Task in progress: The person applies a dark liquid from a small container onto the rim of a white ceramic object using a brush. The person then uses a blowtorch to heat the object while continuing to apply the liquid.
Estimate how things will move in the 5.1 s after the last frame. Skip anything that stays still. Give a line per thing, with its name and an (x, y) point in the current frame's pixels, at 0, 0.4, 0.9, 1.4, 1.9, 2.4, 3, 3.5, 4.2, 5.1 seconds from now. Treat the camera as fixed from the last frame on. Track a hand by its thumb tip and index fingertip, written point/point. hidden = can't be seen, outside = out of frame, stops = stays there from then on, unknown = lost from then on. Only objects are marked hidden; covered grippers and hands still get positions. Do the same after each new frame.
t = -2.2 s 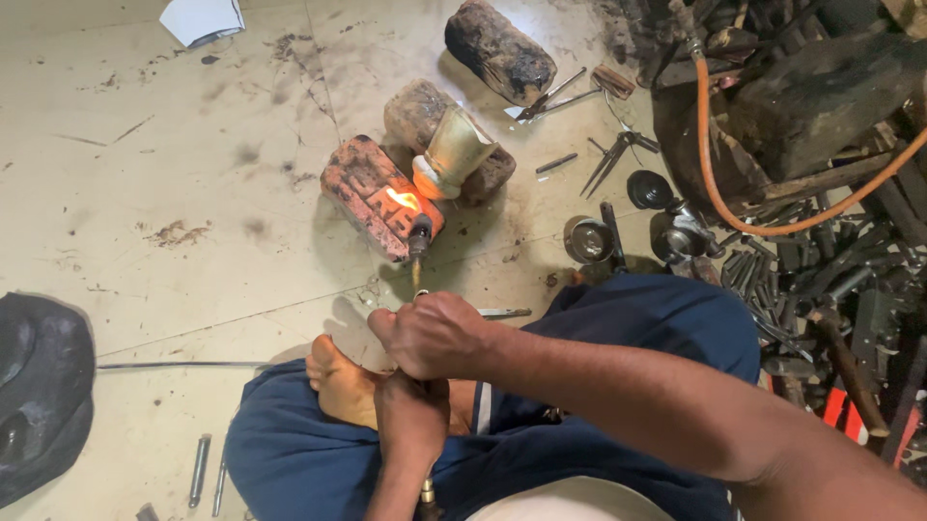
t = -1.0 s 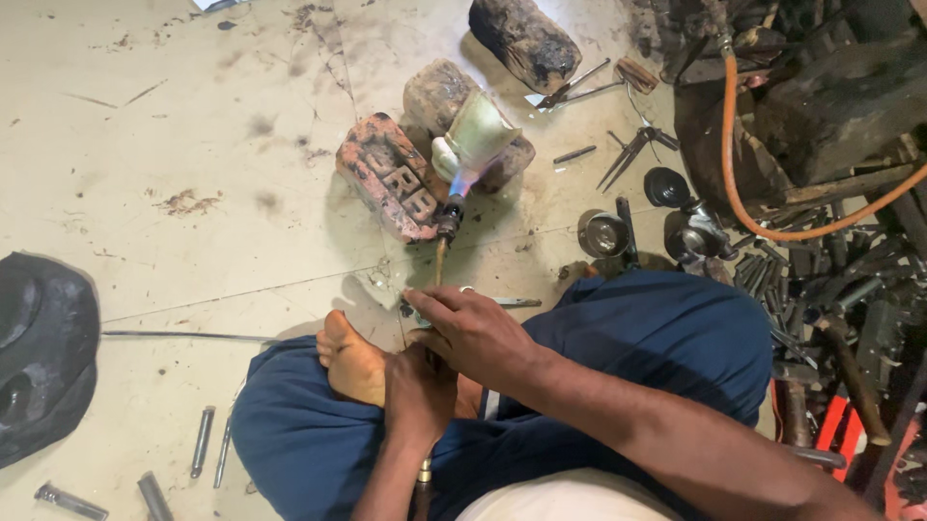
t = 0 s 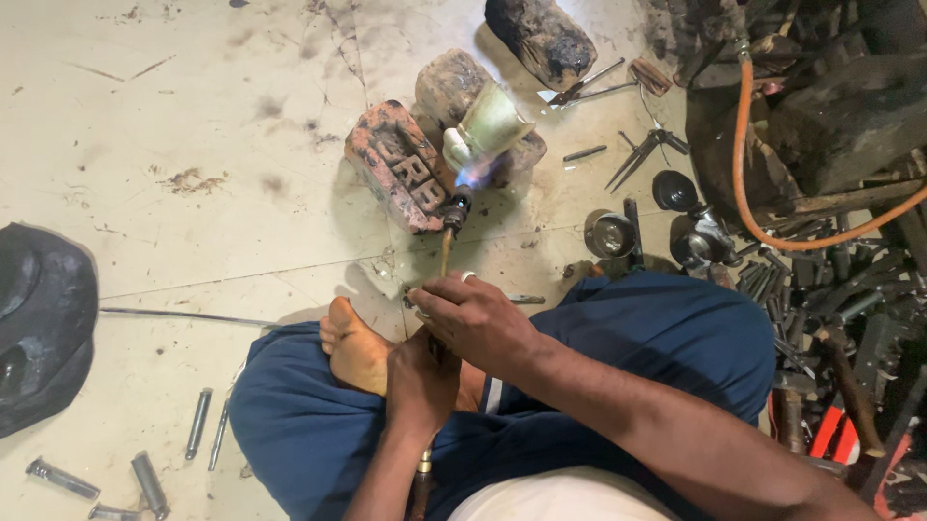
brass gas blowtorch: (445, 274) (444, 273) (442, 273) (441, 272) (439, 273) (438, 275) (437, 304) (431, 304) (421, 310) (423, 310)
metal tweezers: (521, 300) (521, 300) (521, 300) (521, 300) (521, 300) (521, 300) (521, 300) (521, 300) (491, 272) (541, 292)
left hand: (456, 338)/(446, 339) (454, 335)/(445, 341) (454, 337)/(443, 347) (458, 335)/(444, 345) (454, 336)/(448, 340) (456, 333)/(446, 337) (452, 334)/(450, 335) (452, 331)/(445, 322) (449, 342)/(398, 297) (450, 339)/(414, 308)
right hand: (428, 320)/(413, 292) (429, 321)/(413, 295) (426, 326)/(410, 289) (421, 324)/(410, 293) (415, 322)/(409, 287) (416, 321)/(407, 290) (444, 330)/(449, 280) (575, 301)/(578, 273) (518, 279)/(509, 272) (577, 293)/(565, 285)

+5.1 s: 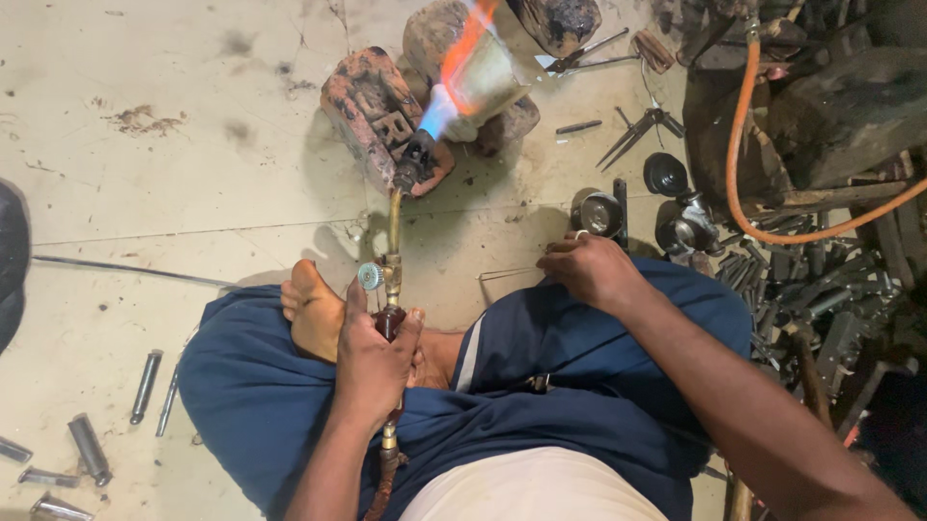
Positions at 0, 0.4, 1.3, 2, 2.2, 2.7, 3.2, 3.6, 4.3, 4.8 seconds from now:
brass gas blowtorch: (392, 281) (394, 282) (390, 285) (392, 284) (395, 285) (381, 293) (379, 293) (377, 293) (381, 289) (381, 284)
metal tweezers: (519, 271) (515, 273) (481, 129) (486, 127) (538, 139) (569, 226) (562, 218) (594, 192) (572, 212) (544, 233)
small round metal cup: (597, 216) (597, 216) (597, 216) (597, 216) (597, 216) (597, 216) (597, 216) (597, 216) (513, 221) (505, 232)
left hand: (419, 313)/(383, 278) (421, 314)/(376, 275) (420, 312)/(378, 274) (420, 314)/(384, 278) (421, 315)/(390, 285) (413, 323)/(399, 289) (410, 323)/(388, 294) stops
right hand: (553, 274)/(542, 265) (547, 275)/(539, 269) (526, 156)/(524, 143) (529, 157)/(530, 138) (569, 171)/(575, 154) (571, 238)/(570, 229) (569, 237)/(566, 225) (606, 220)/(610, 206) (582, 227)/(581, 214) (556, 242)/(552, 235)

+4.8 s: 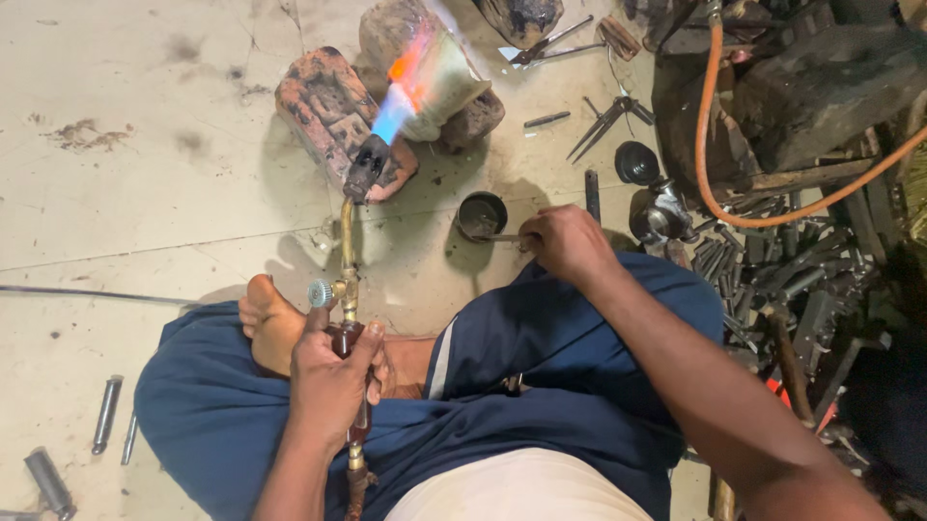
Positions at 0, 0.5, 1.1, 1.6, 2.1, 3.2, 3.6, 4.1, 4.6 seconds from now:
brass gas blowtorch: (349, 292) (349, 295) (347, 296) (347, 294) (341, 296) (345, 301) (351, 292) (365, 285) (368, 282)
metal tweezers: (507, 237) (503, 241) (507, 235) (500, 252) (501, 240) (509, 244) (492, 124) (463, 94) (467, 101)
left hand: (379, 327)/(362, 302) (381, 327)/(360, 298) (380, 330)/(354, 294) (378, 329)/(356, 295) (373, 332)/(349, 298) (380, 329)/(372, 322) (386, 316)/(384, 308) (396, 313)/(392, 294) (396, 311)/(385, 280)
right hand: (530, 238)/(525, 231) (525, 239)/(524, 238) (521, 241)/(524, 242) (515, 253)/(512, 248) (516, 245)/(515, 238) (527, 250)/(526, 238) (523, 132)/(524, 122) (498, 99)/(495, 84) (498, 110)/(496, 96)

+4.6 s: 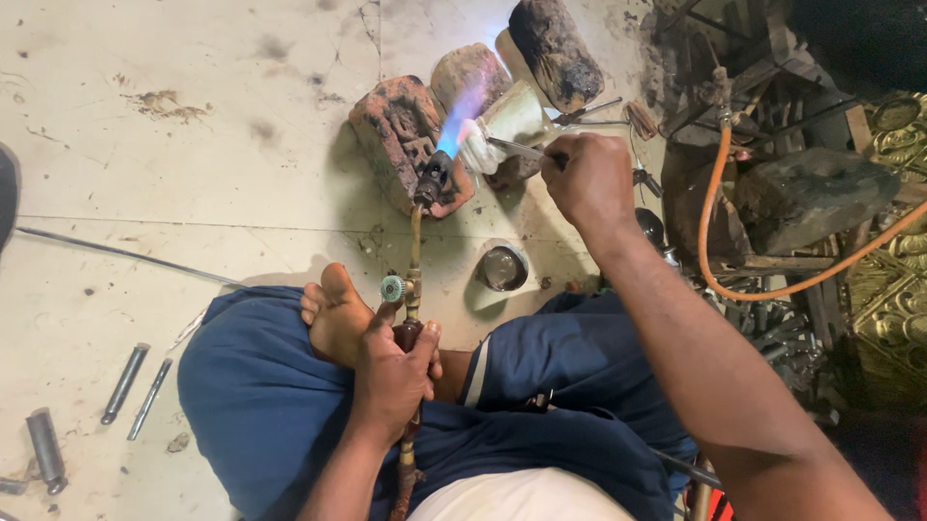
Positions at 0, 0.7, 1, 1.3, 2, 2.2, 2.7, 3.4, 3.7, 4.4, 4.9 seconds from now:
metal tweezers: (521, 149) (545, 199) (540, 272) (522, 257) (552, 254) (542, 260) (549, 259) (536, 262) (557, 255) (557, 177) (535, 143)
left hand: (438, 324)/(425, 294) (435, 326)/(424, 302) (431, 329)/(422, 317) (429, 328)/(416, 311) (429, 327)/(418, 304) (431, 326)/(420, 303) (431, 327)/(420, 295) (433, 328)/(426, 298) (434, 329)/(429, 307) (436, 320)/(432, 304) (430, 318)/(427, 322)
right hand: (548, 162)/(547, 149) (571, 213)/(575, 202) (553, 282)/(552, 272) (539, 271)/(538, 266) (578, 264)/(578, 251) (565, 269)/(561, 255) (567, 269)/(565, 257) (559, 269)/(554, 256) (586, 265)/(579, 258) (590, 194)/(595, 185) (565, 163)/(567, 154)

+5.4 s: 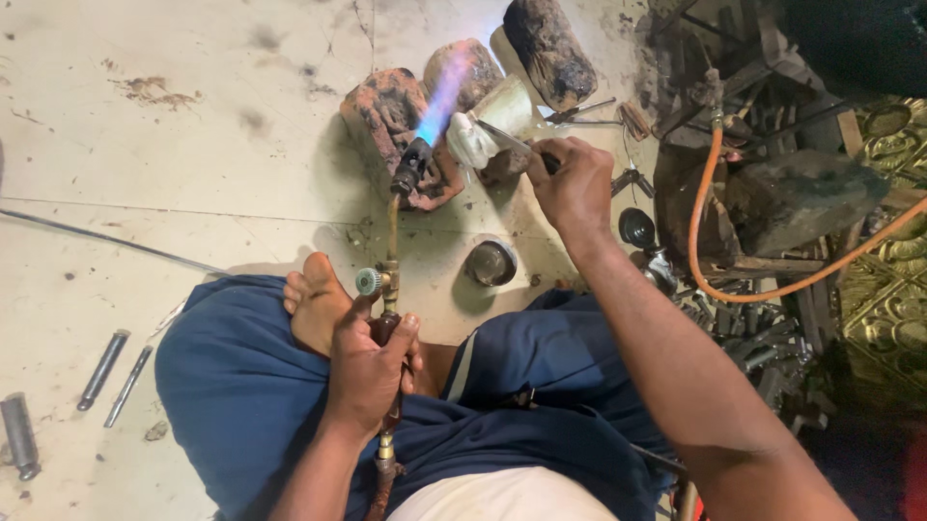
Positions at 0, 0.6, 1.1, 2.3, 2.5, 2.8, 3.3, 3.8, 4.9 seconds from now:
brass gas blowtorch: (390, 284) (393, 283) (394, 281) (394, 284) (394, 284) (396, 283) (389, 278) (374, 248) (351, 245)
metal tweezers: (511, 140) (507, 141) (543, 154) (495, 125) (495, 126) (504, 120) (570, 231) (526, 237) (517, 250)
left hand: (417, 315)/(415, 306) (420, 318)/(411, 284) (419, 318)/(415, 292) (419, 318)/(410, 288) (420, 316)/(411, 289) (418, 318)/(409, 287) (413, 313)/(407, 291) (400, 279)/(395, 267) (368, 293)/(363, 283)
right hand: (534, 153)/(538, 144) (527, 154)/(533, 144) (570, 181)/(577, 168) (516, 146)/(516, 141) (516, 145)/(516, 140) (525, 141)/(524, 130) (594, 249)/(598, 237) (552, 264)/(541, 249) (562, 292)/(560, 281)

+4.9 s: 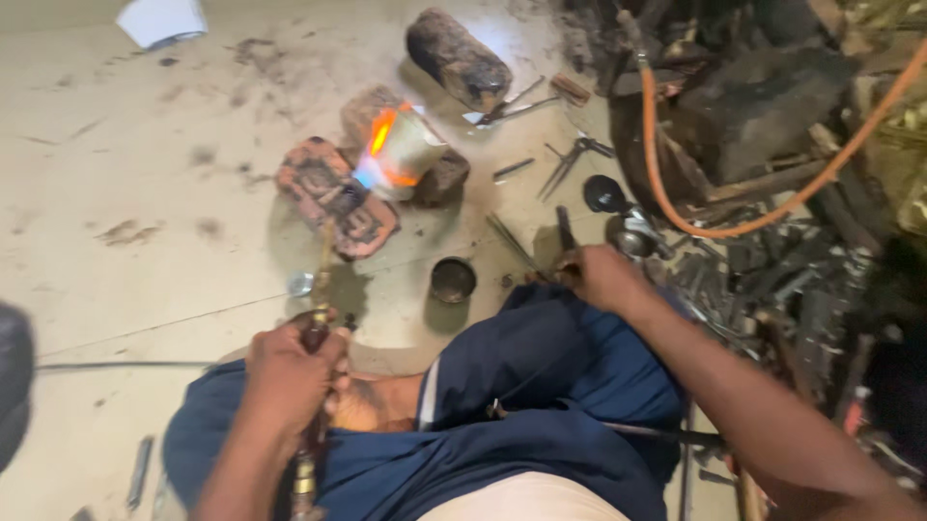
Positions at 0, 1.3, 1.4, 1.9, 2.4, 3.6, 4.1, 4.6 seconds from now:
brass gas blowtorch: (319, 301) (352, 323) (350, 321) (342, 328) (366, 327) (342, 320) stops
long thin metal rod: (123, 365) (87, 343) (104, 336) (281, 280) (564, 281) (480, 203) stops
left hand: (344, 337)/(340, 329) (375, 341)/(372, 341) (375, 339)/(372, 343) (367, 344)/(367, 362) (383, 344)/(374, 359) (365, 338)/(365, 363) stops
right hand: (570, 276)/(568, 265) (284, 358)/(270, 338) (285, 355)/(272, 335) (400, 311)/(393, 302) (624, 305)/(622, 291) (569, 233)/(562, 226) stops

